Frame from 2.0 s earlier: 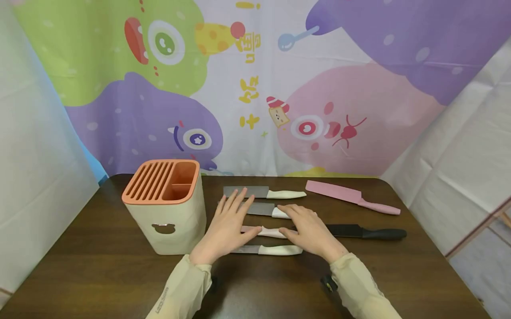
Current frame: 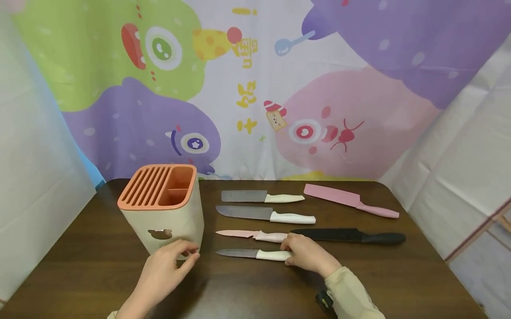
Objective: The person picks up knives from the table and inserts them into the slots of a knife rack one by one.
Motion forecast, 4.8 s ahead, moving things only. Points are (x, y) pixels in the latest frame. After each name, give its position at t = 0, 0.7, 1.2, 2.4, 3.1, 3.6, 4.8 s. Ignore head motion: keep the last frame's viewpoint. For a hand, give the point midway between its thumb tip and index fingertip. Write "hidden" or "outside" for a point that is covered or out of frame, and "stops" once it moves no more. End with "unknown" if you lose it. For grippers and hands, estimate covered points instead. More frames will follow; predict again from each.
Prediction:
small knife with cream handle and gray blade: (258, 254) (258, 254) (259, 253) (258, 243) (259, 239) (264, 234) (264, 218)
left hand: (200, 248) (146, 228) (150, 219) stops
right hand: (280, 253) (280, 252) (280, 249) (278, 233) (280, 220) (279, 212) (266, 191)

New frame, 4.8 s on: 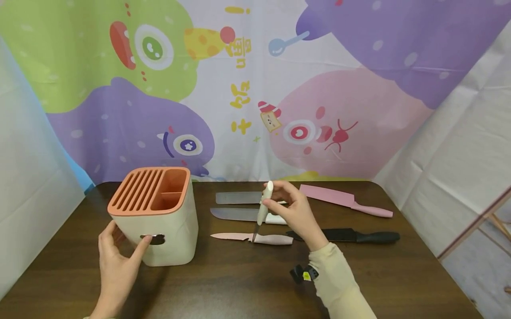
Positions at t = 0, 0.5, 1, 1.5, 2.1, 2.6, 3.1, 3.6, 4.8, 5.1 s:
small knife with cream handle and gray blade: (260, 221) (261, 222) (259, 222) (258, 223) (252, 227) (249, 226) (248, 229) (247, 229) (225, 226) (217, 220)
left hand: (141, 223) (136, 223) (132, 219) (171, 212) (231, 209) (248, 209) (250, 210) (249, 211) (226, 202) (218, 197)
right hand: (262, 193) (256, 192) (255, 192) (254, 195) (250, 199) (247, 201) (247, 202) (249, 201) (262, 204) (266, 207)

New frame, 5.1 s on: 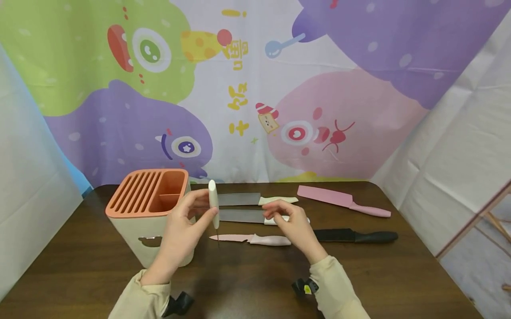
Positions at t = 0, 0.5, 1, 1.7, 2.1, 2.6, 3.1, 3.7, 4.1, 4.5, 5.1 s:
small knife with cream handle and gray blade: (216, 221) (205, 211) (200, 201) (192, 188) (181, 179) (158, 172) (141, 167) (109, 160) (91, 156) (86, 155) (89, 158)
left hand: (216, 198) (202, 190) (194, 180) (182, 165) (168, 157) (141, 148) (119, 145) (83, 139) (72, 137) (70, 139) (75, 140)
right hand: (265, 208) (263, 215) (268, 226) (277, 238) (279, 241) (277, 242) (277, 242) (278, 241) (278, 238) (276, 232) (277, 231)

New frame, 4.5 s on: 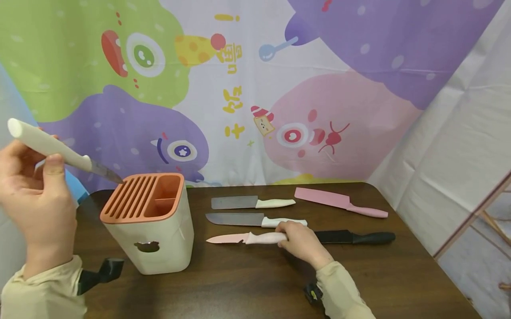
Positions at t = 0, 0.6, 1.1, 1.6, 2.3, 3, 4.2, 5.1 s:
small knife with cream handle and gray blade: (78, 160) (87, 163) (89, 168) (106, 170) (108, 181) (111, 183) (116, 181) (116, 180)
small pink paring knife: (246, 238) (246, 237) (247, 236) (247, 234) (245, 233) (245, 232) (242, 227) (241, 226)
left hand: (62, 144) (67, 146) (76, 148) (94, 153) (104, 162) (107, 163) (114, 158) (114, 163)
right hand: (273, 234) (274, 233) (274, 230) (272, 227) (269, 224) (268, 221) (258, 212) (250, 205)

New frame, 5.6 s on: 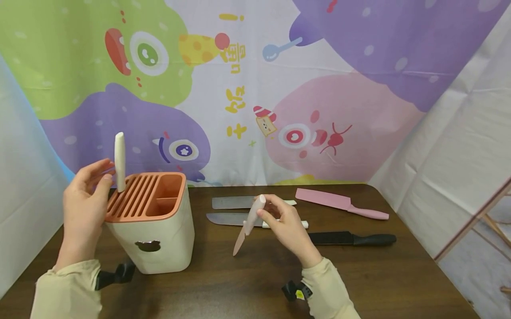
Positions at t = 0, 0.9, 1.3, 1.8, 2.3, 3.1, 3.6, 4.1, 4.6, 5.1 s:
small pink paring knife: (248, 227) (253, 231) (254, 233) (251, 228) (252, 230) (245, 234) (244, 235) (241, 236) (238, 234) (229, 231)
left hand: (115, 166) (140, 174) (165, 181) (197, 189) (230, 203) (248, 215) (247, 216) (245, 216) (240, 214) (231, 211)
right hand: (253, 203) (252, 202) (250, 203) (248, 201) (250, 201) (246, 207) (246, 206) (253, 203) (255, 201) (265, 204)

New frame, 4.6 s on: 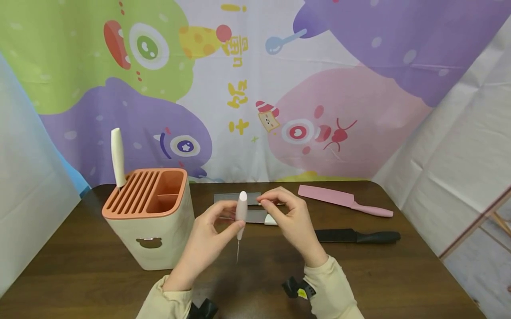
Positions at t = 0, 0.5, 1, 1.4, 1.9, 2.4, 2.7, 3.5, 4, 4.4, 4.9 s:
small pink paring knife: (240, 232) (231, 229) (215, 219) (200, 211) (186, 202) (170, 194) (165, 190) (120, 182) (86, 179) (66, 176) (55, 175)
left hand: (242, 211) (233, 209) (213, 202) (197, 196) (182, 189) (161, 178) (152, 174) (97, 163) (55, 163) (35, 159) (32, 158)
right hand: (257, 199) (268, 201) (282, 208) (293, 211) (310, 212) (321, 218) (336, 218) (354, 224) (364, 228) (365, 231) (366, 232)

